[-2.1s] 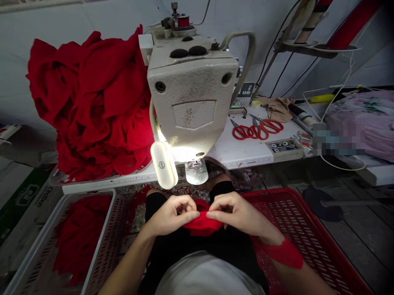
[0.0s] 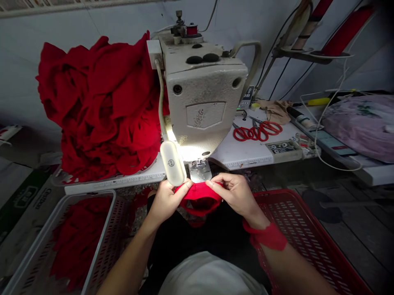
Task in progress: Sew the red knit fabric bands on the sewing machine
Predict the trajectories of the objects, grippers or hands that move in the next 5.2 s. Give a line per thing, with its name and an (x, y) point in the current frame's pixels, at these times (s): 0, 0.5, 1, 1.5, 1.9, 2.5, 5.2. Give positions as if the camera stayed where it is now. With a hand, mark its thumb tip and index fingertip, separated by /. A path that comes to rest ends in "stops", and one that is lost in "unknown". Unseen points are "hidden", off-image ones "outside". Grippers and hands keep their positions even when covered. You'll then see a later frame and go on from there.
red knit fabric piece: (199, 197) (204, 186) (202, 182) (199, 189) (198, 215) (207, 217) (187, 210)
red-handled scissors: (240, 132) (240, 132) (240, 132) (240, 132) (240, 132) (240, 132) (247, 162)
right hand: (209, 183)/(209, 189) (214, 167)/(216, 173) (216, 169)/(219, 177) (198, 213)/(198, 214) (194, 224)/(198, 225) (207, 283)/(207, 280) (243, 178)/(241, 174)

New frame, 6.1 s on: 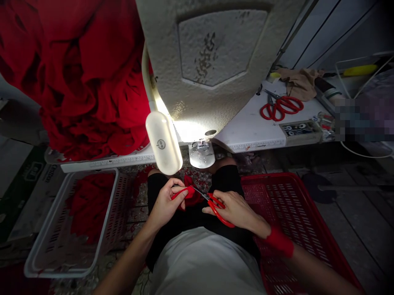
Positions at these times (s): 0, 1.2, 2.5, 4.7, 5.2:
red knit fabric piece: (190, 193) (179, 193) (213, 175) (197, 184) (202, 170)
red-handled scissors: (214, 205) hidden (247, 124) stops
left hand: (189, 190)/(183, 188) (174, 180)/(171, 174) (176, 193)/(174, 195) (191, 164)/(190, 169) unknown

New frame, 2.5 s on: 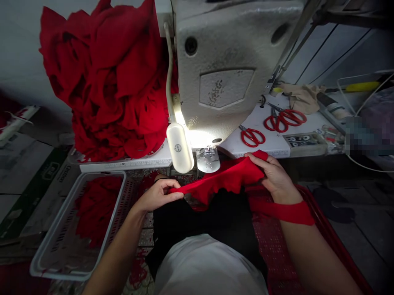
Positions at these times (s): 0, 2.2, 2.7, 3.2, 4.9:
red knit fabric piece: (219, 180) (203, 186) (208, 174) (206, 174) (203, 190)
left hand: (183, 195)/(181, 198) (198, 168)/(197, 173) unknown
right hand: (248, 155)/(247, 154) (214, 167)/(221, 175) (223, 151)/(227, 160) (226, 161)/(225, 165) (216, 173)/(216, 180)

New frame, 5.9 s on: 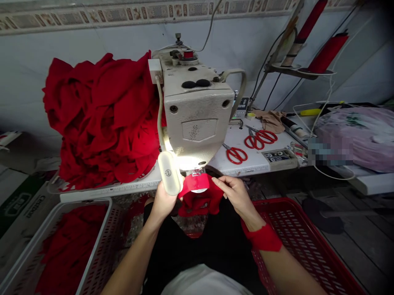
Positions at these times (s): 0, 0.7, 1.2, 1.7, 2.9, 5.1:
red knit fabric piece: (199, 193) (194, 201) hidden hidden hidden hidden
red knit fabric piece: hidden hidden (83, 112) (29, 120) (191, 221) (198, 195)
left hand: (183, 182)/(182, 182) (140, 166)/(146, 165) (81, 124)/(85, 119) outside (192, 223)/(185, 225) unknown
right hand: (215, 179)/(216, 185) (184, 210)/(182, 219) unknown

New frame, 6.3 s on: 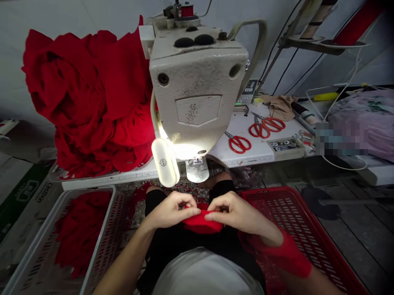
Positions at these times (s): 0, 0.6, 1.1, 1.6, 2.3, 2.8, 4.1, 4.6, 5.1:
red knit fabric piece: (202, 220) (195, 195) (198, 185) (198, 179) (203, 199) (214, 208) (196, 193) (198, 185) (196, 180)
left hand: (201, 213)/(197, 216) (187, 183)/(190, 185) unknown
right hand: (205, 217)/(210, 222) (207, 181)/(207, 187) (212, 163)/(214, 169) (217, 170)/(216, 175) (189, 220)/(192, 222) (229, 177)/(235, 185) (207, 177)/(209, 183) (213, 160)/(216, 167) (214, 169)/(213, 172)

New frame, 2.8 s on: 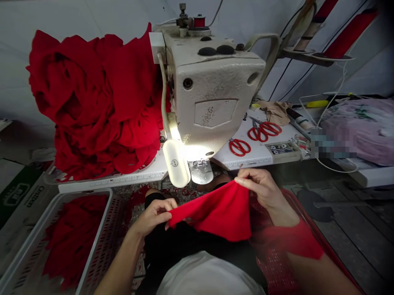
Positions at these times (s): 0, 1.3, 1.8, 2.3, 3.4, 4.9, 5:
red knit fabric piece: (219, 210) (201, 195) (202, 186) (200, 182) (213, 224) (203, 182) (201, 180)
left hand: (173, 214)/(171, 221) (192, 182)/(194, 187) unknown
right hand: (233, 178)/(238, 186) (212, 178)/(213, 185) (217, 162)/(219, 169) (218, 171)/(216, 174) (207, 238)/(223, 238) (218, 166)/(218, 173) (218, 170)/(218, 174)

